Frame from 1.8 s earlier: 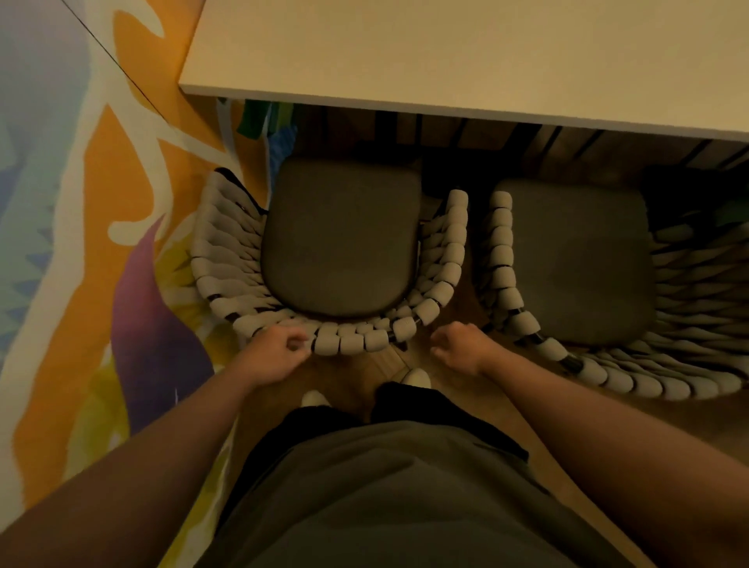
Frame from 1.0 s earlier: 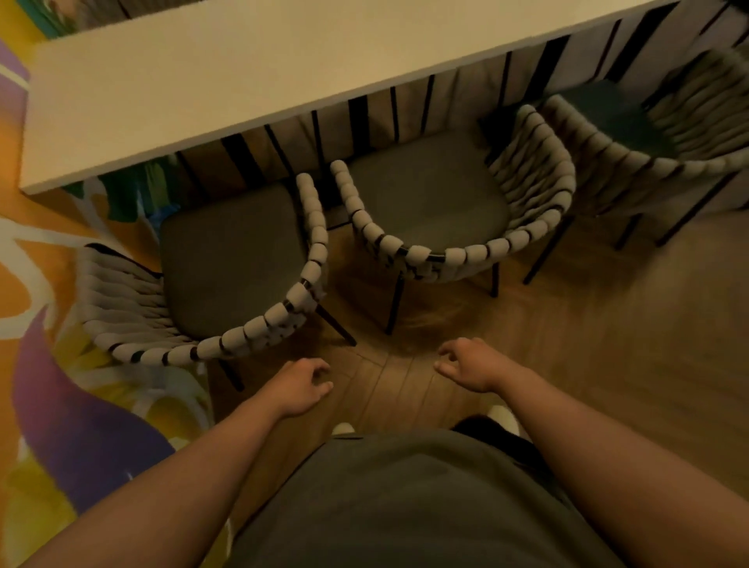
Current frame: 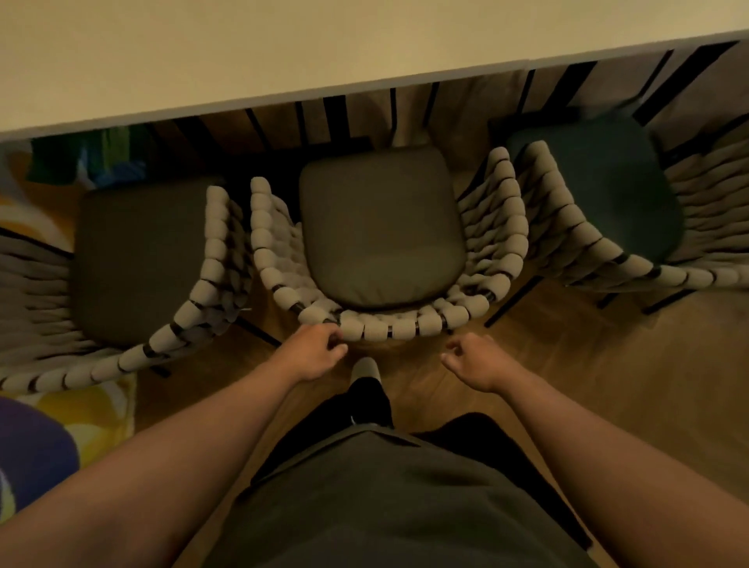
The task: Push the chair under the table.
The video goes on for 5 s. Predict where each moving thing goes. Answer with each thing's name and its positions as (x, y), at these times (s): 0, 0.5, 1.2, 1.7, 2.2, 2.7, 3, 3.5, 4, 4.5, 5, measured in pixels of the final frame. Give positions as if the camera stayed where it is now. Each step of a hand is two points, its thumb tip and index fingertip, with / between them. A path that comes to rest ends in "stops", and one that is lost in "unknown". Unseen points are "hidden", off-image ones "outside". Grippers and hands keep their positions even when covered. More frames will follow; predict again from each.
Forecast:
left hand: (347, 344)/(343, 336) (374, 311)/(348, 325) (373, 312)/(352, 314) (374, 309)/(352, 311) (375, 310)/(352, 315) (373, 315)/(344, 325) (372, 320)/(341, 332) (373, 307)/(354, 318) (409, 337)/(408, 330) (540, 367)/(530, 361) (704, 364)/(684, 359)
right hand: (438, 353)/(444, 348) (418, 327)/(423, 313) (420, 322)/(451, 311) (421, 319)/(445, 315) (424, 322)/(451, 315) (423, 326)/(453, 319) (423, 329)/(455, 323) (424, 316)/(440, 307) (492, 340)/(492, 330) (675, 422)/(662, 412) outside

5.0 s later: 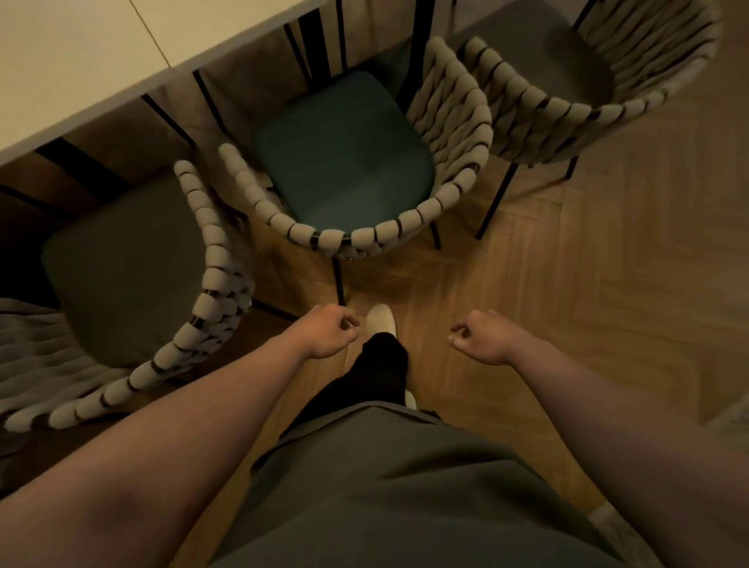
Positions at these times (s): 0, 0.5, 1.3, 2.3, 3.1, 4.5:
woven chair with teal seat: (357, 162) (357, 162) (359, 170) (354, 165) (355, 166) (342, 168)
left hand: (358, 329)/(359, 324) (379, 220)/(378, 223) (409, 215)/(377, 228) (401, 205)/(365, 229) (404, 204)/(370, 230) (554, 225)/(541, 227)
right hand: (447, 336)/(452, 330) (454, 211)/(455, 210) (438, 208)/(433, 199) (433, 191)/(421, 183) (434, 188)/(427, 184) (661, 232)/(649, 238)

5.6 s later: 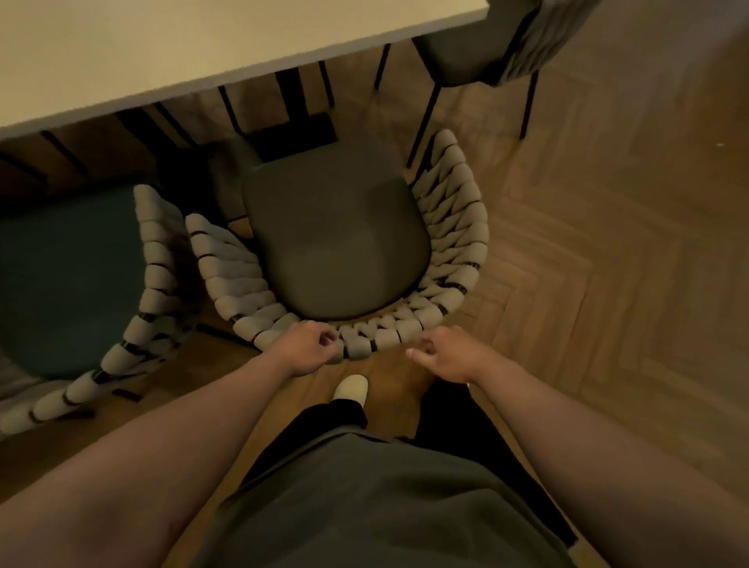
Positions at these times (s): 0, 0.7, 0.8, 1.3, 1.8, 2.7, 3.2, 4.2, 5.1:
woven chair with gray seat: (339, 240) (349, 245) (349, 246) (351, 238) (352, 211) (342, 213) (485, 49) stops
left hand: (340, 343)/(339, 339) (376, 354)/(349, 334) (377, 357)/(353, 333) (377, 339)/(354, 322) (380, 294)/(360, 273) (368, 297)/(344, 273) (360, 343)/(354, 331) (600, 232)/(590, 233) (676, 48)/(662, 58)
right hand: (405, 351)/(414, 347) (402, 344)/(406, 317) (399, 344)/(403, 317) (398, 329)/(399, 305) (399, 287)/(405, 272) (388, 288)/(401, 271) (424, 304)/(421, 288) (682, 295)/(670, 299) outside

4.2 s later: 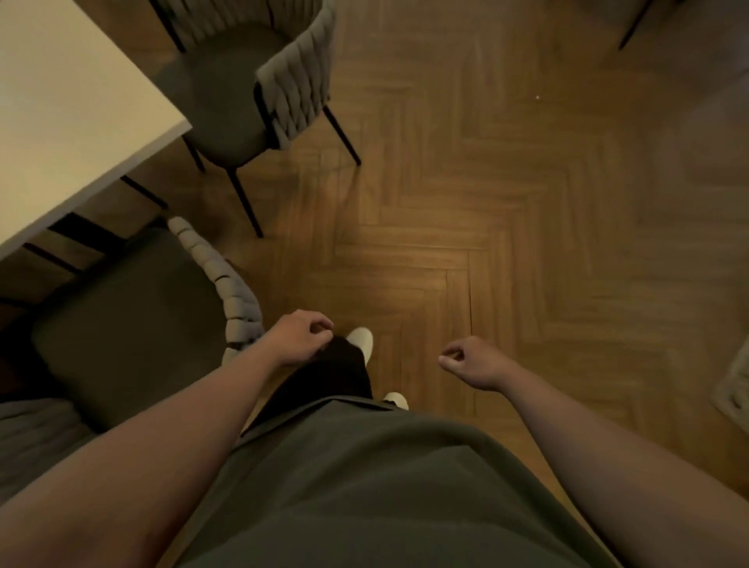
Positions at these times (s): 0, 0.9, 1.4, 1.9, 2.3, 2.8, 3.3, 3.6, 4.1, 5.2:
woven chair with gray seat: (243, 84) (243, 84) (243, 84) (243, 84) (243, 84) (243, 84) (256, 76) (254, 77) (242, 89) (146, 53)
left hand: (332, 333)/(335, 328) (377, 95)/(375, 104) outside/(409, 10) outside outside outside outside outside outside/(301, 9) outside
right hand: (436, 359)/(440, 355) (462, 76)/(462, 88) outside outside outside outside outside outside outside outside

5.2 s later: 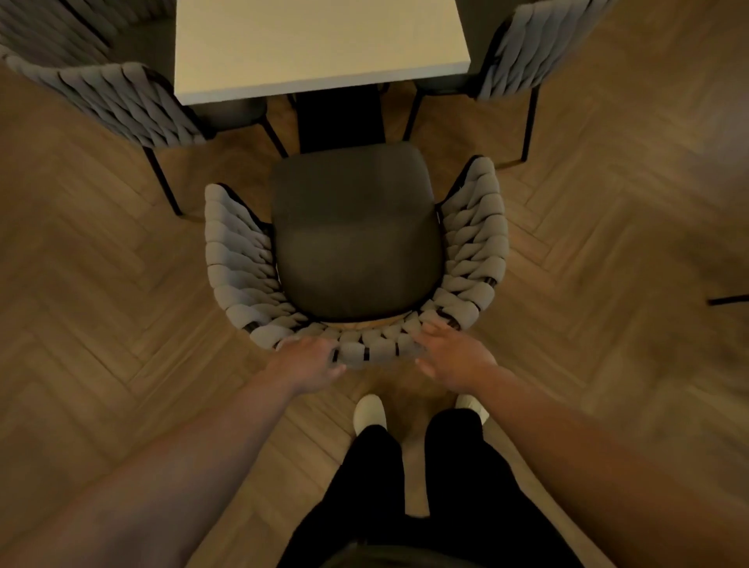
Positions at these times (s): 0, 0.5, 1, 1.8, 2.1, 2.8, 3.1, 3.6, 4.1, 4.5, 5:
woven chair with gray seat: (515, 45) (515, 45) (515, 45) (515, 45) (515, 45) (515, 45) (515, 45) (506, 7) (496, 23) (492, 24) (489, 27)
left hand: (346, 364)/(336, 356) (442, 356)/(433, 349) (594, 292)/(577, 290) (656, 67)/(638, 78) (687, 23)/(670, 36) outside outside outside outside outside outside
right hand: (415, 358)/(412, 334) (546, 380)/(539, 374) (703, 346)/(688, 347) outside/(735, 85) outside outside outside outside outside outside outside

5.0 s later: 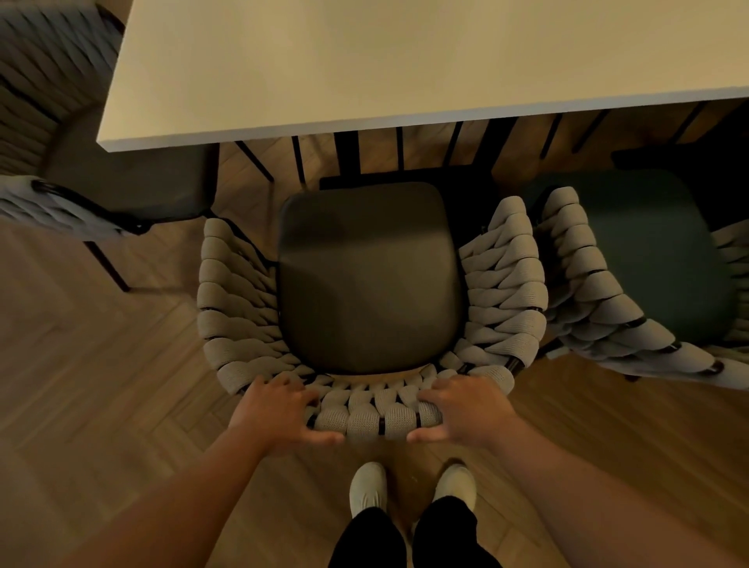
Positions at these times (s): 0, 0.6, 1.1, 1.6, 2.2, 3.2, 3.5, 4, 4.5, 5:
woven chair with gray seat: (371, 295) (354, 289) stops
woven chair with teal seat: (646, 267) (646, 267) (646, 267) (646, 267) (685, 271) (708, 269) (727, 269) outside outside outside
left hand: (342, 434)/(319, 395) (372, 485)/(371, 460) (611, 538)/(593, 518) outside outside/(744, 369) outside/(710, 369) outside/(711, 370) outside/(708, 372) outside/(719, 351) outside
right hand: (410, 436)/(420, 390) (502, 522)/(500, 494) outside outside outside outside outside outside outside outside

